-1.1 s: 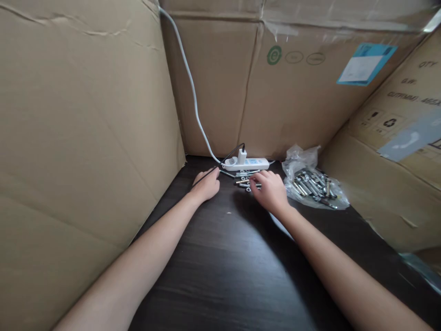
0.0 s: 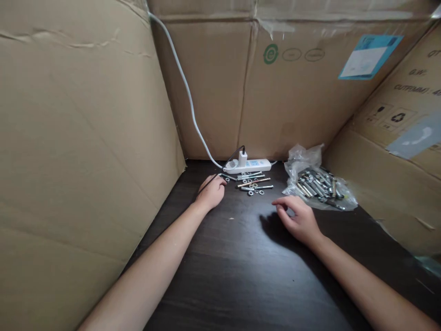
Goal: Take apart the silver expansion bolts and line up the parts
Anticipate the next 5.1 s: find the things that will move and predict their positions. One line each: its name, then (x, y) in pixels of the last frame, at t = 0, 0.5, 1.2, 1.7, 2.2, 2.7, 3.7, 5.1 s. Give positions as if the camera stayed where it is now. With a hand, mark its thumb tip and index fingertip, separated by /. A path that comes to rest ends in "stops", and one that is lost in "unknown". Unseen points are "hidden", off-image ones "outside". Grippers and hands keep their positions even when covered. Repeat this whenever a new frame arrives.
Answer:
silver expansion bolt: hidden hidden (337, 202) (307, 203) (273, 217) (274, 218) stops
left hand: (221, 185)/(228, 185) (230, 192)/(233, 194) (251, 221)/(247, 230) (263, 225)/(268, 222) (263, 221)/(267, 215) (267, 223)/(269, 219) (266, 228)/(271, 222) (267, 226)/(265, 226)
right hand: (279, 207)/(275, 207) (339, 196)/(332, 192) (335, 205)/(329, 200) (312, 209)/(306, 207) (269, 221)/(267, 218) (271, 224)/(268, 220) (271, 226)/(267, 222) (271, 229)/(268, 222)

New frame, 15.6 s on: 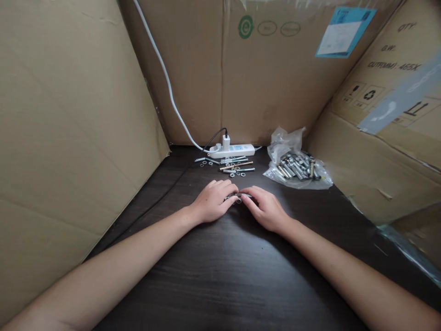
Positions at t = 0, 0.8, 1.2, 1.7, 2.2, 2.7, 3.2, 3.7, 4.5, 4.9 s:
silver expansion bolt: (239, 193) (217, 174) (209, 165) stops
silver washers and nut: (238, 201) (238, 201) (238, 201) (238, 201) (230, 200) (226, 197) (202, 176) (205, 170) stops
left hand: (237, 197)/(237, 196) (196, 169)/(195, 168) (195, 167)/(195, 166) (195, 165)/(193, 163) (191, 165)/(191, 162) (192, 167)/(192, 163) (191, 167)/(192, 162) (191, 167)/(192, 162) (190, 165)/(191, 159) (192, 165)/(194, 160)
right hand: (243, 198)/(239, 196) (218, 176)/(222, 176) (210, 168)/(216, 168) (232, 185)/(225, 186) (239, 209)/(226, 203) (233, 207)/(222, 198) (203, 184)/(200, 178) (249, 166)/(245, 161) (287, 168)/(288, 165) (287, 166)/(285, 164)

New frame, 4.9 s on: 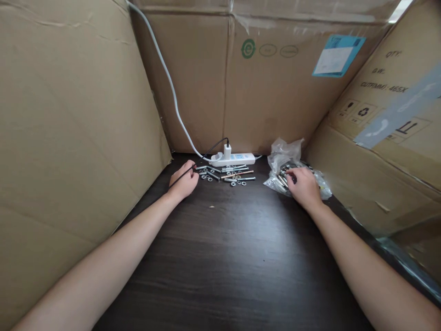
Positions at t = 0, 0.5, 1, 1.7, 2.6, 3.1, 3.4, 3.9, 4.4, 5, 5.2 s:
silver expansion bolt: (290, 177) (287, 177) (283, 178) (241, 198) (244, 200) stops
left hand: (195, 173)/(197, 168) (197, 176)/(200, 172) (198, 176)/(201, 172) (235, 207)/(241, 202) (235, 203)/(237, 197) (236, 202)/(234, 206) (234, 200)/(234, 202) (235, 205)/(239, 200) (233, 200)/(235, 201) (234, 204)/(238, 203) (235, 204)/(234, 207)
right hand: (288, 177)/(286, 174) (288, 179)/(285, 178) (283, 182)/(278, 178) (236, 201)/(231, 194) (239, 202)/(238, 202) (238, 206)/(238, 206) stops

